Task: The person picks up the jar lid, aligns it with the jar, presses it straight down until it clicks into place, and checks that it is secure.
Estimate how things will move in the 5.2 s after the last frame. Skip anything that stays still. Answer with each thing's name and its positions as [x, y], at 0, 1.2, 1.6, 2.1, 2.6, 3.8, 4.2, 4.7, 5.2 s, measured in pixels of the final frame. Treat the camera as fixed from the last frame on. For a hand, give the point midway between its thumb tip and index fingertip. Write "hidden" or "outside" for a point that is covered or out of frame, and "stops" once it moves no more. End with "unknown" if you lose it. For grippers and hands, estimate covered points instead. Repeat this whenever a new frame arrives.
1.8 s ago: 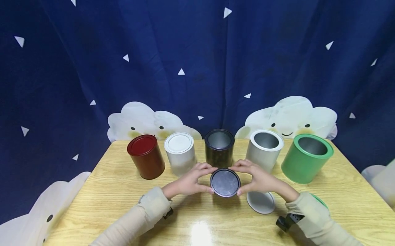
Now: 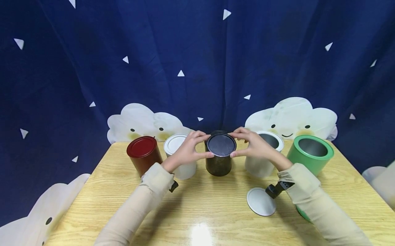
left hand: [214, 146] [213, 140] [213, 140] [213, 141] [214, 140] [213, 138] [215, 145] [220, 153] [228, 163]
right hand: [231, 145] [228, 140] [228, 139] [228, 141] [228, 140] [239, 138] [247, 145] [256, 151] [264, 160]

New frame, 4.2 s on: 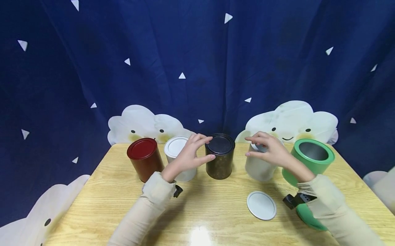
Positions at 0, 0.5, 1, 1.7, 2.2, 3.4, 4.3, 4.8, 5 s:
left hand: [215, 147] [220, 156] [229, 166] [240, 179] [246, 187] [254, 199] [254, 205] stops
right hand: [248, 147] [256, 154] [265, 163] [278, 174] [279, 185] [273, 201] [268, 204] stops

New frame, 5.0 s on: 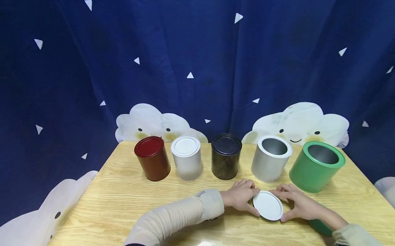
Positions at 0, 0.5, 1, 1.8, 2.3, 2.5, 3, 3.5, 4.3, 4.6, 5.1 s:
white round jar lid: [268, 206] [271, 203] [274, 197] [276, 187] [278, 177] [279, 173] [280, 166] [279, 153] [276, 142] stops
left hand: [261, 205] [264, 200] [266, 195] [268, 185] [268, 176] [268, 173] [268, 163] [270, 152] [268, 141] stops
right hand: [276, 205] [280, 202] [282, 197] [285, 188] [287, 178] [288, 175] [289, 167] [288, 154] [284, 143] stops

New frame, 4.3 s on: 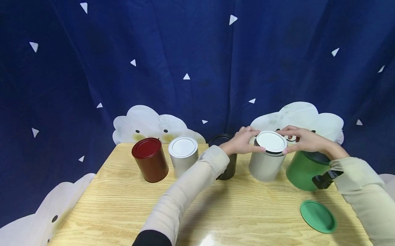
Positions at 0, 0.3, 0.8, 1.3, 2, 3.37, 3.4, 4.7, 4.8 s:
left hand: [264, 141] [264, 141] [265, 143] [265, 144] [265, 144] [265, 143] [265, 143] [285, 160] [287, 164]
right hand: [280, 142] [280, 142] [280, 144] [280, 144] [281, 144] [281, 144] [281, 144] [313, 158] [318, 161]

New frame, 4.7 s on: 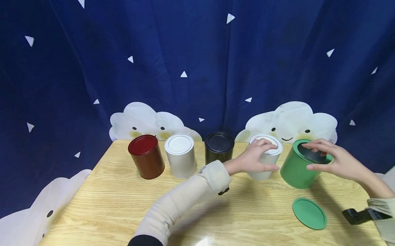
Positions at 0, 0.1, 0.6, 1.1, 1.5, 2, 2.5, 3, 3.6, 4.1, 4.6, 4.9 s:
green round jar lid: [309, 213] [309, 213] [309, 213] [309, 213] [309, 213] [309, 213] [309, 212] [309, 212] [309, 208] [312, 199] [316, 190] [319, 184]
left hand: [279, 158] [281, 162] [291, 175] [300, 194] [301, 198] [299, 205] [301, 210] [301, 209] [302, 202] [305, 195] [307, 187] [307, 179]
right hand: [306, 156] [311, 160] [327, 173] [332, 193] [326, 205] [321, 211] [318, 211] [316, 211] [318, 208] [321, 198] [324, 191] [327, 185]

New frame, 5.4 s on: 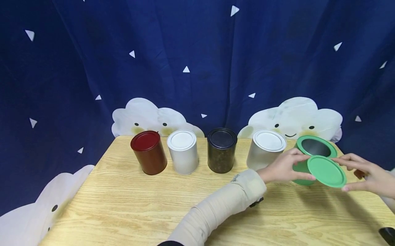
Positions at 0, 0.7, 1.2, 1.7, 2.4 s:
green round jar lid: [327, 172] [326, 150] [319, 147] [318, 147] [316, 147]
left hand: [313, 167] [314, 149] [311, 146] stops
right hand: [334, 174] [335, 151] [328, 149] [326, 147] [325, 145]

